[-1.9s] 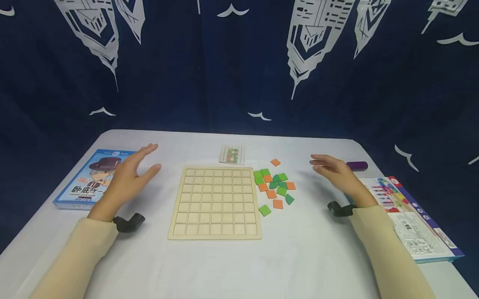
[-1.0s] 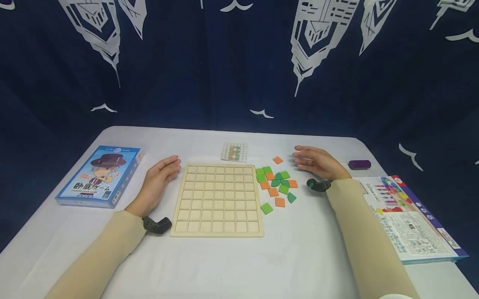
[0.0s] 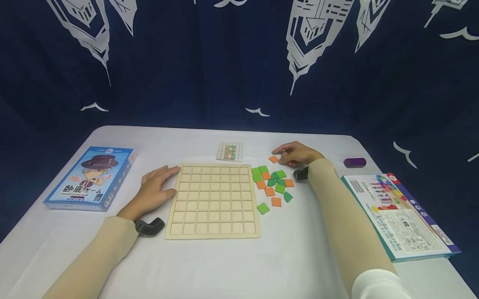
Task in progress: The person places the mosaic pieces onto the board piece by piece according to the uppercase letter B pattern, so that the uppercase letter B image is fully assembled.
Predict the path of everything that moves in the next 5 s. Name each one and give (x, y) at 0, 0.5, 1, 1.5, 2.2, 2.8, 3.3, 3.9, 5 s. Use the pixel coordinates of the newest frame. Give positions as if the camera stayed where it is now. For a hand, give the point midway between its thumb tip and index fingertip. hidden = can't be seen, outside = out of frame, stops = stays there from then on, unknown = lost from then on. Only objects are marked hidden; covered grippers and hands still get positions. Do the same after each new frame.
orange square tile: (274, 159) (273, 159) (275, 157) (272, 156) (247, 166) (224, 165) (211, 170) (206, 173) (205, 176)
right hand: (282, 158) (281, 159) (284, 159) (279, 158) (256, 169) (232, 167) (218, 171) (213, 174) (213, 177)

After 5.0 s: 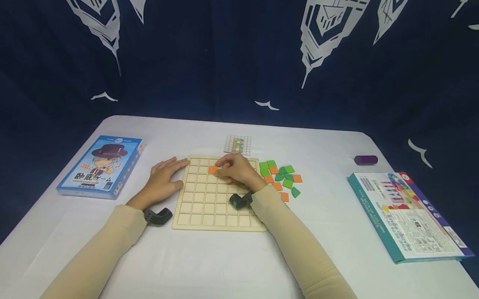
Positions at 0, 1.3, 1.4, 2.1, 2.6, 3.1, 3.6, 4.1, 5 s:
right hand: (221, 171) (267, 155) (270, 154) (278, 154) (281, 161) (284, 160) (283, 160) (283, 162) (276, 158)

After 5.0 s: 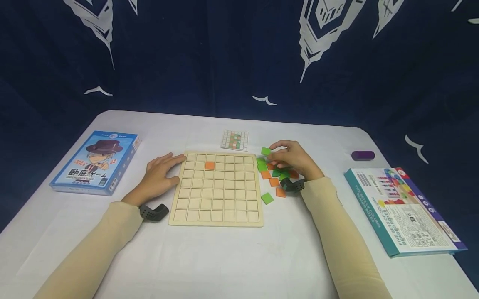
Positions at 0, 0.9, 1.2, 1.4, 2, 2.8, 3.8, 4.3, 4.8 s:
light green square tile: (266, 151) (241, 158) (232, 160) (228, 161) (221, 165) stops
right hand: (273, 154) (250, 160) (241, 162) (236, 163) (229, 166) (228, 167) (270, 167) (295, 165) (299, 167)

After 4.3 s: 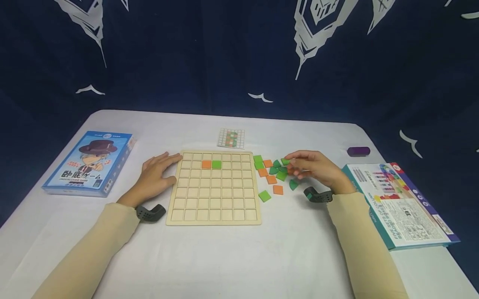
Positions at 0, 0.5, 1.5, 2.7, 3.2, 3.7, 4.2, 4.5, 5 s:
dark green quarter-circle tile: (293, 184) (293, 184) (293, 186) (293, 179) (283, 174) (273, 164) (256, 160) (246, 157) (234, 157)
right hand: (292, 162) (295, 164) (298, 184) (298, 177) (290, 175) (279, 165) (264, 160) (254, 158) (241, 158)

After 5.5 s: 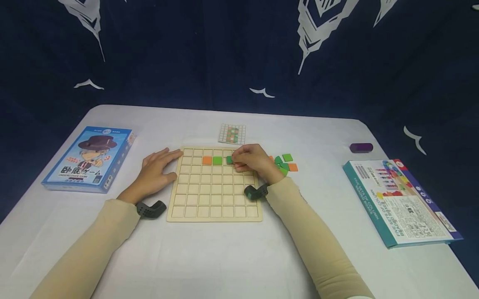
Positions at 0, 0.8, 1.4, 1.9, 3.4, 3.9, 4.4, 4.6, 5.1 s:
right hand: (237, 158) (235, 161) (238, 155) (264, 148) (300, 153) (296, 158) (297, 159) (298, 157) (295, 153)

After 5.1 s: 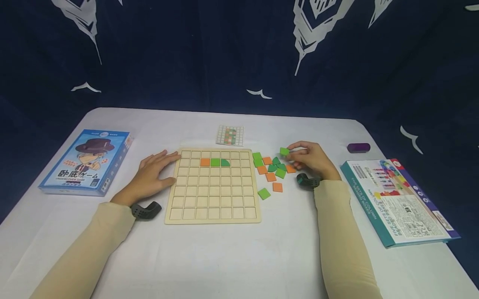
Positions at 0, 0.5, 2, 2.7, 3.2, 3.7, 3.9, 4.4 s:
light green square tile: (284, 151) (275, 149) (226, 159) (211, 165) (206, 170) stops
right hand: (293, 154) (284, 151) (235, 160) (219, 166) (214, 170) (213, 172) (213, 171) (231, 167)

